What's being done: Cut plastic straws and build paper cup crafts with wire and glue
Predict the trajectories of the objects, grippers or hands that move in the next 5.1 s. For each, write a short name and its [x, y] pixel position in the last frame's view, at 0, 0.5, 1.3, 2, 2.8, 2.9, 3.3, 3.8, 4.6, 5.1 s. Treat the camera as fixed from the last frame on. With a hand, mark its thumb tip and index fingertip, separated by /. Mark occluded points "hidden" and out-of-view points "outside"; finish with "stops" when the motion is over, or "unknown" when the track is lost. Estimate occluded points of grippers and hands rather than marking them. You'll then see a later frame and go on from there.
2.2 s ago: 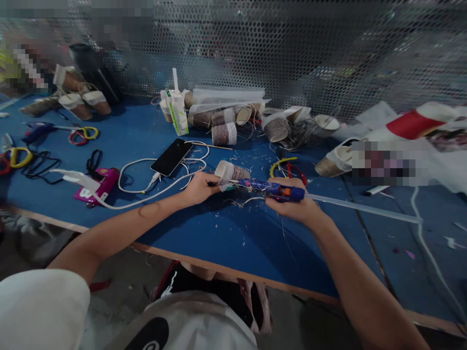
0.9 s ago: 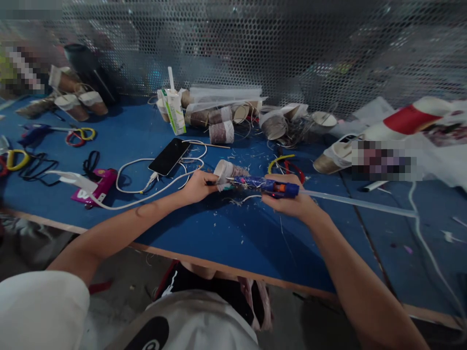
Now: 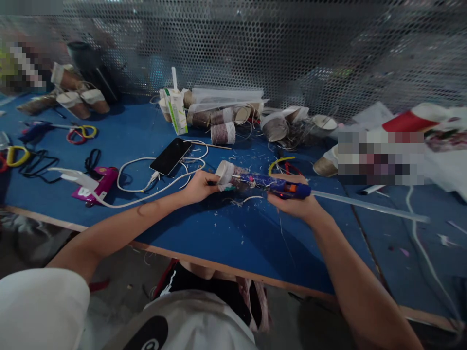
blue hot glue gun: [286, 189] [274, 189] [283, 186] [280, 188] [277, 190] [275, 190] [280, 187] [282, 187] [284, 176] [285, 178]
right hand: [267, 193]/[279, 196] [264, 192]/[273, 197] [265, 192]/[276, 195] [268, 193]/[276, 196] [268, 195]/[275, 198] [267, 195]/[274, 197] [268, 194]/[277, 197] [266, 193]/[275, 196] [279, 180]/[288, 177] [282, 183]/[301, 177]

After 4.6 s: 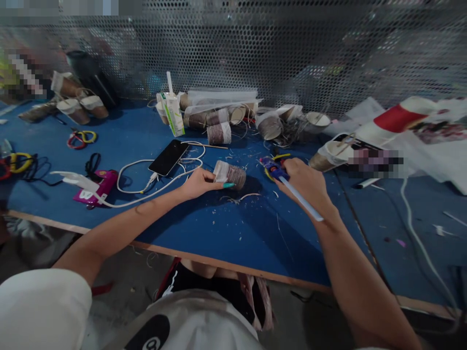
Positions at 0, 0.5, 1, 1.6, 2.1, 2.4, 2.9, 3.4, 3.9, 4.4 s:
thin wooden stick: [217, 147] [217, 147] [217, 147] [209, 147] [237, 132] [241, 174] [231, 179] [230, 176] [230, 175] [232, 172]
left hand: [227, 185]/[212, 191] [227, 186]/[210, 189] [227, 186]/[214, 191] [227, 186]/[209, 190] [228, 184]/[211, 188] [227, 182]/[219, 187] [225, 181]/[223, 183] stops
right hand: [275, 177]/[283, 174] [277, 180]/[296, 173] [235, 158]/[233, 156] [209, 145]/[210, 142] [242, 140]/[240, 147] [254, 177]/[252, 181] [247, 183]/[243, 186] [250, 181]/[242, 180] [248, 181]/[242, 181] [246, 180]/[244, 179]

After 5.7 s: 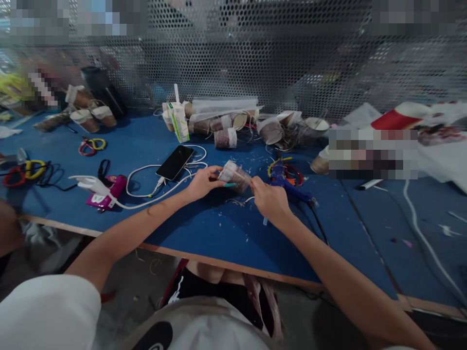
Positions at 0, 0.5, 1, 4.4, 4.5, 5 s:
twine-wrapped paper cup with white rim: [235, 176] [234, 177] [235, 177] [224, 169] stops
blue hot glue gun: [282, 178] [282, 178] [282, 178] [309, 168] [304, 174] [278, 183]
thin wooden stick: [240, 176] [238, 170] [237, 174] [252, 184] stops
right hand: [253, 182]/[250, 185] [257, 184]/[251, 181] [253, 182]/[251, 184] [289, 171]/[282, 171] [284, 177]/[277, 182] [262, 193]/[264, 201]

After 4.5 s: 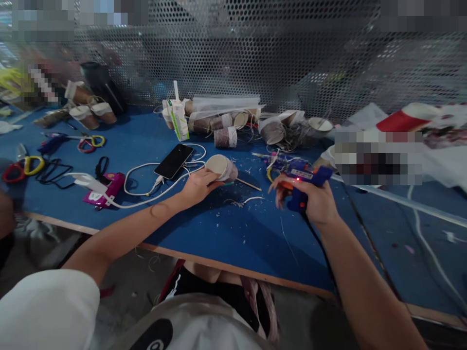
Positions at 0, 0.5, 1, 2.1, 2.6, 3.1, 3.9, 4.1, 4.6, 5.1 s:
blue hot glue gun: [303, 176] [277, 186] [273, 185] [281, 182] [282, 183] [279, 185] [282, 181] [292, 179] [286, 189] [298, 194]
thin wooden stick: [249, 185] [249, 185] [249, 185] [249, 185] [249, 185] [249, 185] [249, 185] [249, 185] [249, 185] [247, 171]
left hand: [223, 181]/[220, 179] [224, 184]/[221, 179] [224, 184]/[221, 179] [224, 182]/[217, 183] [223, 182]/[216, 183] [224, 183]/[217, 183] [226, 182]/[210, 186] [222, 174]/[208, 182] [224, 179]/[218, 177] [228, 180]/[224, 174]
right hand: [284, 178]/[276, 184] [260, 195]/[262, 203] [259, 194]/[261, 203] [268, 192]/[265, 199] [269, 194]/[265, 200] [265, 194]/[267, 205] [271, 187]/[278, 187] [292, 190]/[300, 183] [276, 179]/[276, 178] [255, 172]/[253, 179]

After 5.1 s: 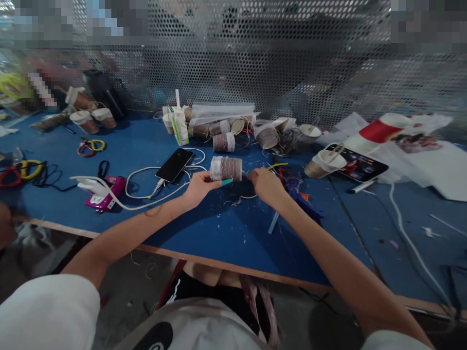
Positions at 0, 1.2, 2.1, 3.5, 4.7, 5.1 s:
twine-wrapped paper cup with white rim: [226, 169] [232, 179] [232, 179] [234, 181] [233, 181] hidden
thin wooden stick: [246, 174] [236, 179] [233, 176] [243, 175] [234, 185] [238, 177]
left hand: [229, 183]/[224, 177] [231, 190]/[225, 193] [229, 190]/[224, 193] stops
right hand: [252, 175]/[251, 182] [249, 184]/[247, 185] [251, 185]/[247, 184] [254, 182]/[253, 189] [251, 190]/[247, 193] [254, 183]/[251, 187]

